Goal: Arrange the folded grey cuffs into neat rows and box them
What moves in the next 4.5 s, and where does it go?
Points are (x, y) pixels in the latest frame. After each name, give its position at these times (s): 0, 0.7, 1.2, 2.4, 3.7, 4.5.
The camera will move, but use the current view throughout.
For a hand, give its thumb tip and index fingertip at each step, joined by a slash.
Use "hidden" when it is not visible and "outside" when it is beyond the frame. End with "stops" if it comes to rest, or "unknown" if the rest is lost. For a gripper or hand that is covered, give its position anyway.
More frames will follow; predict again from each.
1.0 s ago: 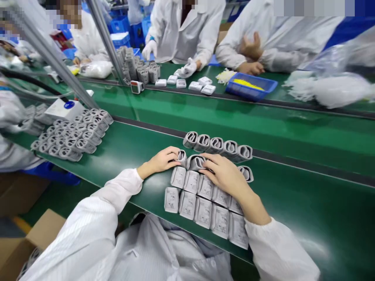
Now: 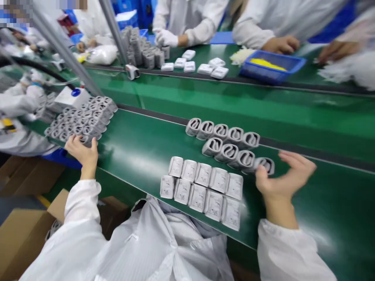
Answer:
row of four folded grey cuffs: (237, 157) (216, 146) (215, 148) stops
left hand: (96, 140)/(86, 139) (192, 145)/(194, 134) (195, 137)/(187, 141) (195, 136)/(187, 140) (191, 130)/(184, 138) (191, 130)/(184, 138)
right hand: (255, 165)/(274, 152) (225, 151)/(234, 143) (232, 153)/(233, 147) (239, 153)/(234, 149) stops

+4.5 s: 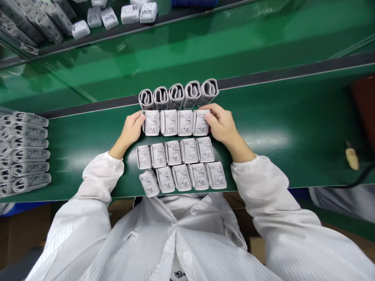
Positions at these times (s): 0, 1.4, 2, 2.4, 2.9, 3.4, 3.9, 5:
row of four folded grey cuffs: (177, 123) (178, 122) (177, 123) (178, 114) stops
row of three folded grey cuffs: (158, 155) (158, 155) (158, 155) (158, 155) (160, 147) (156, 146) (160, 145) (160, 144)
folded grey cuff: (189, 151) (189, 151) (189, 151) (189, 151) (191, 148) (186, 143) (190, 137) (189, 137)
folded grey cuff: (205, 149) (205, 149) (205, 149) (205, 149) (207, 150) (202, 142) (205, 137) (205, 137)
left hand: (145, 113)/(145, 123) (150, 116)/(147, 124) (151, 120)/(152, 112) (142, 141)/(139, 140) (149, 139)/(143, 141) (132, 131)/(139, 139) (144, 137)/(149, 137) (141, 136)/(141, 144)
right hand: (203, 112)/(197, 113) (211, 107)/(196, 110) (201, 116)/(197, 108) (204, 124)/(204, 117) (205, 127)/(210, 132) (199, 128)/(208, 134) (203, 119)/(215, 129) (205, 119)/(215, 129)

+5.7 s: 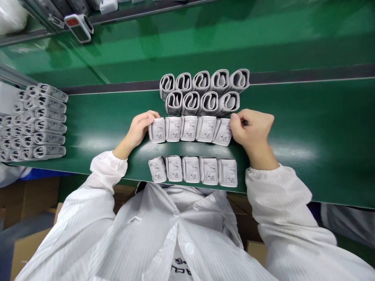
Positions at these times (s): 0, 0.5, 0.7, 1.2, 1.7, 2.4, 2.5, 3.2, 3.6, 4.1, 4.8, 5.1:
left hand: (155, 117)/(152, 126) (157, 115)/(151, 124) (156, 114)/(150, 123) (156, 113)/(149, 122) (156, 113)/(149, 122) (148, 108)/(144, 121) (148, 108)/(143, 121) (149, 109)/(143, 120) (148, 108)/(143, 119) (151, 110)/(145, 119) stops
right hand: (226, 116)/(236, 126) (226, 115)/(238, 127) (226, 116)/(237, 126) (225, 116)/(238, 126) (225, 115)/(238, 126) (225, 115)/(238, 126) (225, 115)/(238, 126) (225, 116)/(235, 126) (226, 115)/(235, 125) (227, 113)/(235, 124) (233, 111)/(236, 123) (237, 110)/(237, 123)

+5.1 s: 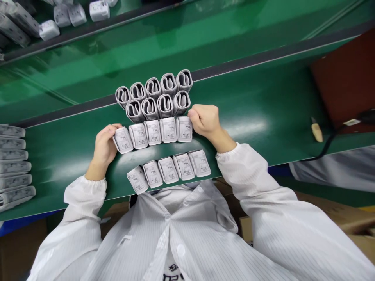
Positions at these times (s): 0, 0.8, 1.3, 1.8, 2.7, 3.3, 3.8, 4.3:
row of three folded grey cuffs: (138, 136) (138, 136) (138, 136) (142, 136) (96, 146) (96, 141) (100, 135) (138, 119)
folded grey cuff: (168, 130) (168, 130) (168, 131) (172, 131) (146, 133) (146, 132) (148, 126) hidden
folded grey cuff: (184, 129) (185, 130) (187, 130) (187, 126) (181, 129) (182, 127) (177, 121) hidden
left hand: (116, 127)/(114, 136) (117, 127)/(114, 135) (117, 126)/(114, 135) (137, 147)/(127, 138) (117, 143)/(119, 119) (113, 134)/(126, 114) (118, 128)/(126, 110) (154, 127)/(153, 105)
right hand: (189, 110)/(196, 119) (193, 109)/(194, 121) (196, 107)/(194, 121) (175, 137)/(176, 123) (146, 79)/(146, 118) (153, 82)/(153, 112) (138, 108)/(150, 106) unknown

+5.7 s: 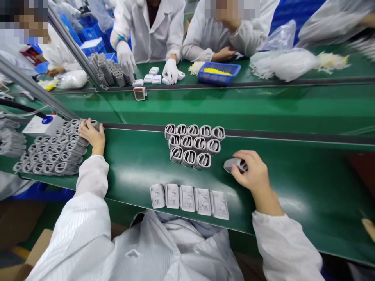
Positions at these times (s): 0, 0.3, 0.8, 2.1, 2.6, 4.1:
folded grey cuff: (236, 165) (228, 163) (213, 162) (210, 166) (212, 165) (216, 163)
left hand: (101, 123)/(95, 123) (143, 148)/(139, 144) (174, 161)/(169, 154) (167, 151)/(166, 152) (168, 152)/(168, 152) (170, 160)/(164, 150)
right hand: (230, 165)/(231, 159) (219, 166)/(224, 155) (203, 166)/(206, 153) (225, 154)/(207, 154) (226, 153)/(207, 154) (210, 170)/(212, 157)

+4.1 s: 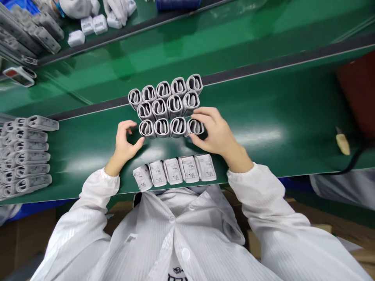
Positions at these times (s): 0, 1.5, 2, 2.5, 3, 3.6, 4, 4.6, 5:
row of five folded grey cuffs: (173, 171) (177, 155) stops
left hand: (144, 140)/(137, 129) (147, 171)/(148, 141) (149, 171)/(145, 150) (147, 177)/(139, 151) (148, 178)/(144, 154) (148, 177)/(143, 150) (148, 175)/(146, 143) (147, 173)/(145, 143) (147, 171)/(143, 142)
right hand: (190, 137)/(189, 122) (205, 148)/(206, 152) (205, 148)/(206, 151) (204, 148)/(207, 152) (204, 148)/(206, 152) (204, 148)/(206, 152) (204, 147)/(206, 151) (204, 148)/(208, 153) (204, 148)/(209, 153)

